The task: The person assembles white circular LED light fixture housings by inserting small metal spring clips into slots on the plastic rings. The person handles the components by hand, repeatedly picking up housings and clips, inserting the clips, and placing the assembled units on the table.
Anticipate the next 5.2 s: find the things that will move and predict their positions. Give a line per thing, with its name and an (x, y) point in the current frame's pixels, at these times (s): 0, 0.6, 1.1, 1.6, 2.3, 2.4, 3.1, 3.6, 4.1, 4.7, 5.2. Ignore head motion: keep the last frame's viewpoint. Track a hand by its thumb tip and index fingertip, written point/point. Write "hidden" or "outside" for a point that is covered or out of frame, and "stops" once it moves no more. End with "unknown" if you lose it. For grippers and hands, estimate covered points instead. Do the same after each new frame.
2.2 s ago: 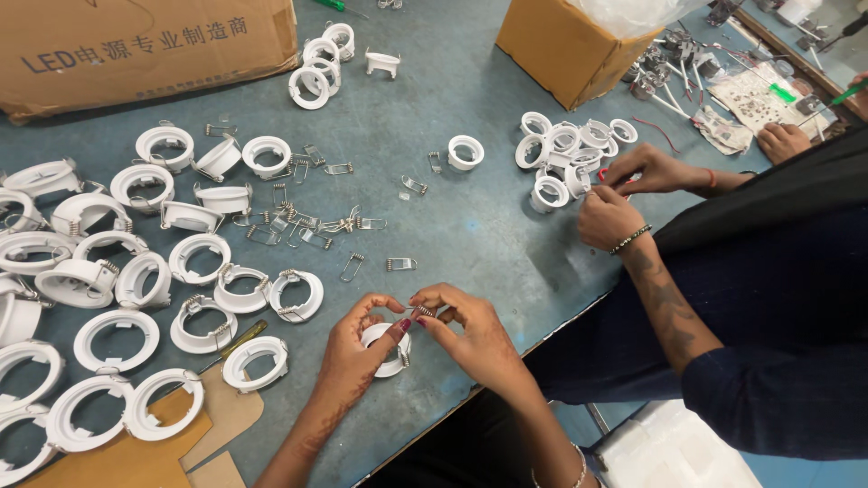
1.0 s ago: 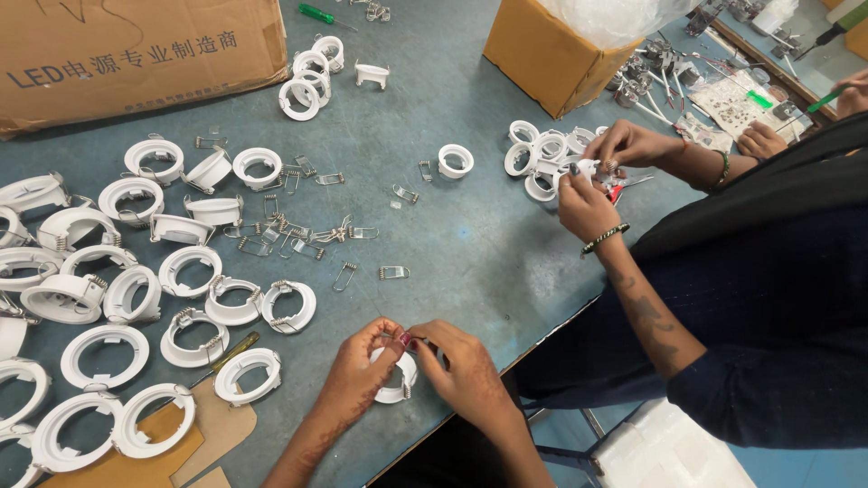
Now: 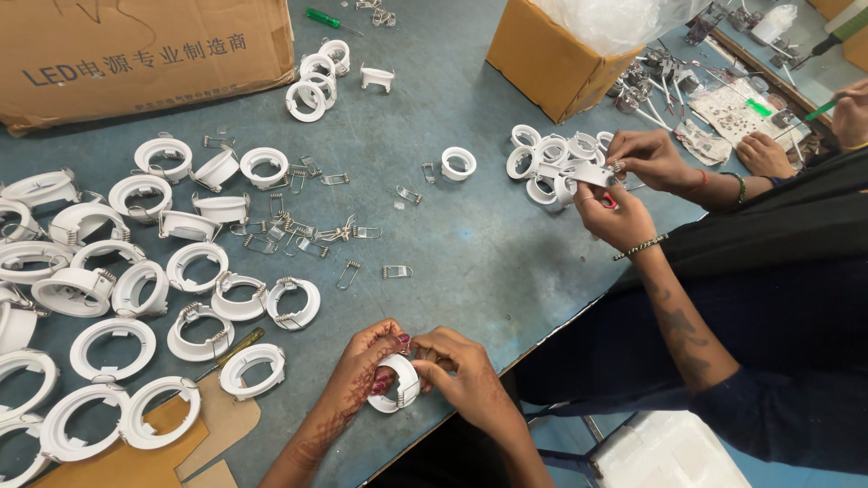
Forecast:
white plastic ring housing: (393, 384) (402, 338) (381, 325) (376, 353) (374, 354) (378, 353) (388, 365) (384, 351) (384, 364) (386, 390) (385, 360)
metal spring clip: (411, 348) (436, 324) (416, 331) (393, 368) (404, 383) (409, 383) (408, 395) (401, 353) (394, 337) (402, 355) (408, 337)
left hand: (401, 337)/(399, 348) (389, 334)/(409, 305) (350, 307)/(395, 292) (348, 322)/(399, 336) (405, 350)/(399, 348) (410, 357)/(398, 347) (415, 372)/(403, 361) (396, 325)/(389, 325) (388, 323)/(403, 339) (398, 346)/(416, 386) (400, 337)/(400, 336)
right hand: (413, 365)/(409, 346) (436, 338)/(430, 317) (423, 346)/(421, 324) (405, 376)/(391, 386) (416, 378)/(404, 383) (417, 377)/(407, 376) (407, 383)/(400, 384) (403, 343)/(400, 344) (404, 339)/(398, 336) (402, 355)/(388, 349) (408, 349)/(402, 352)

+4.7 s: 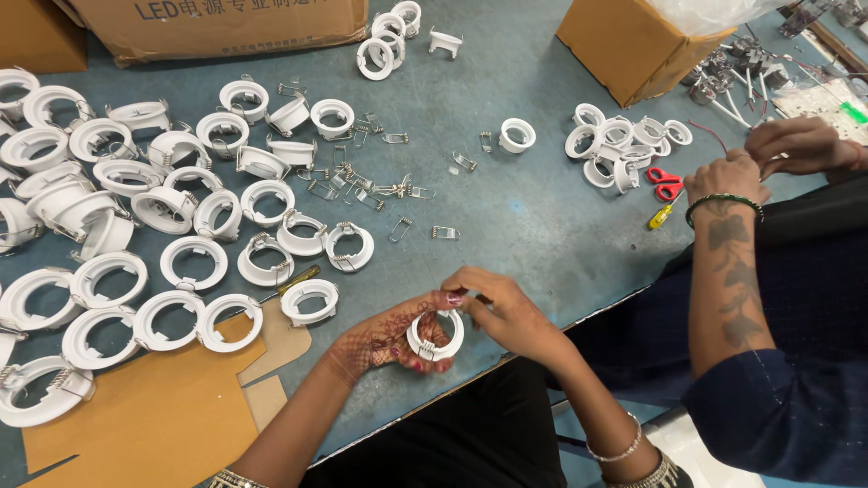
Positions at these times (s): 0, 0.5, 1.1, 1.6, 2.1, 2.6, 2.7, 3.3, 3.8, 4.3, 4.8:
white plastic ring housing: (435, 333) (436, 307) (438, 319) (449, 312) (452, 323) (447, 319) (443, 306) (150, 189) outside outside hidden
metal spring clip: (454, 302) (459, 289) (460, 303) (469, 309) (470, 313) (465, 309) (461, 299) hidden hidden hidden hidden
left hand: (452, 294)/(463, 335) (453, 286)/(451, 288) (457, 296)/(460, 308) (461, 312)/(459, 298) (468, 322)/(450, 310) (454, 309)/(449, 292) (451, 300)/(445, 283) (169, 202)/(121, 167) outside outside (391, 222)/(391, 203)
right hand: (454, 302)/(442, 295) (459, 300)/(452, 303) (462, 310)/(467, 318) (481, 310)/(477, 306) (481, 311)/(480, 305) (477, 329)/(465, 304) (485, 322)/(474, 297) (485, 301)/(480, 293) (492, 301)/(484, 293) (492, 305)/(485, 296) (534, 256)/(524, 259)

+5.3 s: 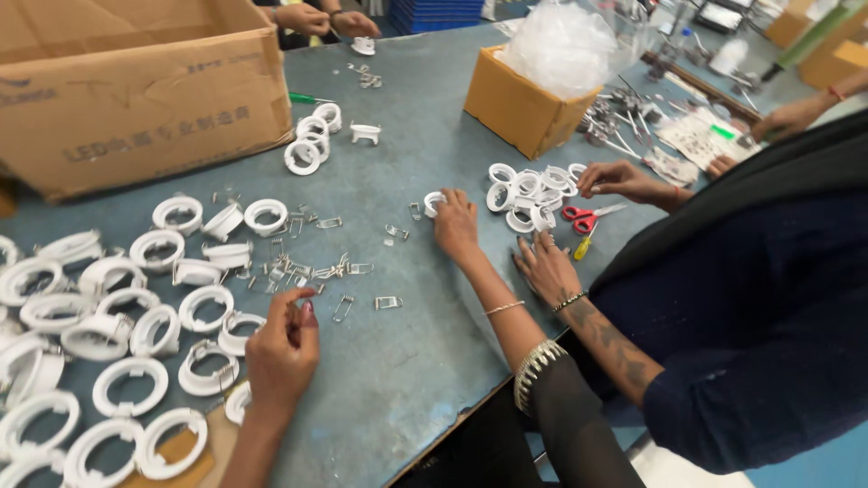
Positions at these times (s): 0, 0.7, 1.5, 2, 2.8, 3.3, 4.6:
white plastic ring housing: (435, 205) (349, 338) (326, 335) (339, 346) (358, 367) (385, 367) (369, 363)
metal spring clip: hidden hidden (321, 296) (357, 325) (381, 353) (395, 349) (389, 338)
left hand: (310, 310)/(308, 293) (346, 332)/(349, 328) (325, 330)/(324, 311) (339, 331)/(350, 330) (380, 352)/(379, 355) (389, 346)/(390, 364) (371, 338)/(376, 333)
right hand: (433, 219)/(434, 205) (368, 304)/(362, 301) (331, 294)/(322, 282) (378, 334)/(370, 329) (389, 361)/(387, 351) (397, 353)/(399, 347) (403, 347)/(390, 342)

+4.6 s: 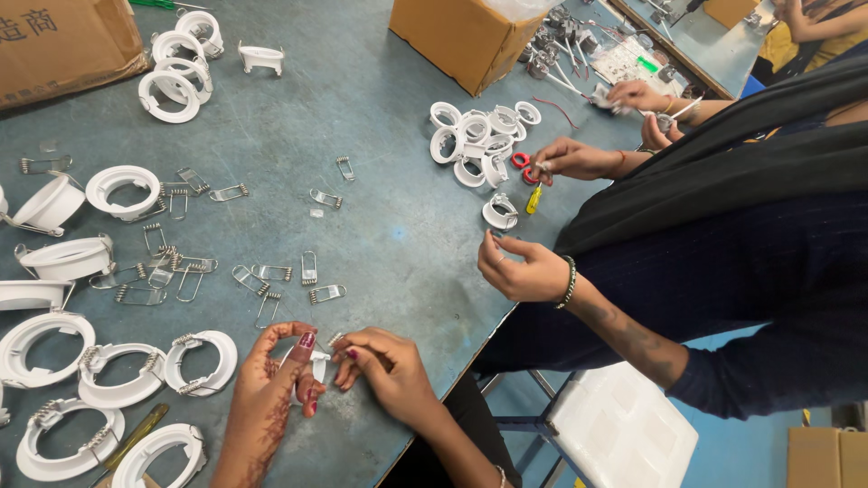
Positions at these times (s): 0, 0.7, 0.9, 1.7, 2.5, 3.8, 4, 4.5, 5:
white plastic ring housing: (312, 366) (310, 366) (309, 366) (296, 368) (332, 353) (316, 392) (320, 398) (319, 393) (325, 400)
metal spring clip: (335, 342) (344, 343) (343, 346) (349, 346) (372, 323) (357, 412) (359, 414) (367, 415) (353, 433)
left hand: (312, 345)/(317, 334) (344, 358)/(341, 345) (344, 358)/(337, 345) (273, 341)/(295, 327) (305, 343)/(338, 319) (289, 374)/(334, 370) (298, 386)/(337, 374) (359, 394)/(340, 387) (361, 405)/(344, 390)
right hand: (354, 350)/(337, 346) (357, 356)/(343, 345) (352, 363)/(341, 346) (357, 355)/(338, 343) (375, 339)/(363, 315) (371, 409)/(363, 421) (370, 408)/(364, 423) (372, 402)/(357, 406) (360, 419)/(336, 422)

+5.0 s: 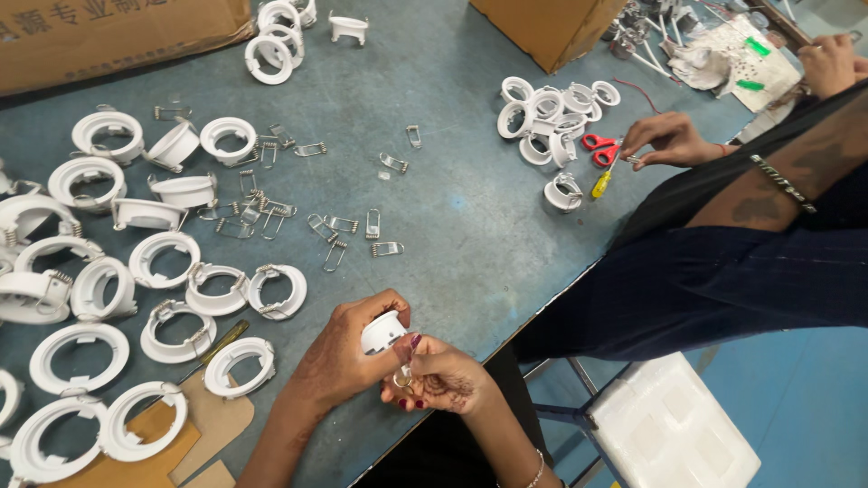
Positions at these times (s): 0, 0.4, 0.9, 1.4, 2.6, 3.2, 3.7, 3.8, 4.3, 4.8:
white plastic ring housing: (384, 332) (385, 333) (380, 321) (385, 327) (389, 362) (392, 327) (398, 333) (399, 336) (398, 327) (408, 332)
metal spring clip: (403, 371) (401, 373) (403, 350) (411, 319) (412, 318) (415, 311) (420, 311) (421, 314) (420, 314) (430, 321)
left hand: (415, 341)/(401, 327) (419, 342)/(399, 327) (413, 316)/(391, 290) (405, 301)/(382, 277) (407, 321)/(430, 330) (411, 305)/(413, 307) (416, 308)/(420, 320) (419, 309)/(422, 320) (415, 315)/(417, 303) (418, 327)/(412, 317)
right hand: (411, 360)/(388, 360) (402, 352)/(394, 356) (408, 333)/(398, 333) (414, 315)/(405, 313) (408, 326)/(393, 320) (418, 317)/(424, 331) (422, 320)/(431, 322) (425, 325)/(428, 325) (429, 315)/(422, 311) (435, 313)/(433, 308)

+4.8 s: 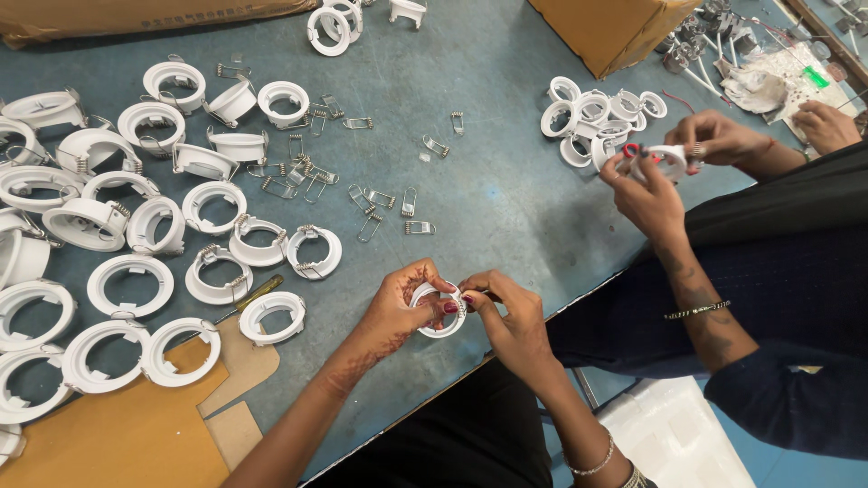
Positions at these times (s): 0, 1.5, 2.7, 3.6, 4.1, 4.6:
white plastic ring housing: (437, 309) (421, 295) (419, 289) (396, 288) (397, 282) (402, 298)
metal spring clip: (460, 301) (439, 288) (440, 283) (411, 280) (416, 278) (420, 296)
metal spring clip: (408, 202) (408, 202) (408, 202) (409, 208) (421, 198) (438, 185)
left hand: (447, 307)/(442, 295) (426, 284)/(411, 256) (419, 279)/(407, 254) (396, 259)/(391, 254) (398, 248)/(397, 251) (399, 253)/(410, 258)
right hand: (467, 294)/(466, 289) (446, 298)/(435, 279) (450, 292)/(440, 269) (422, 208)/(422, 199) (388, 198)/(390, 184) (450, 230)/(444, 215)

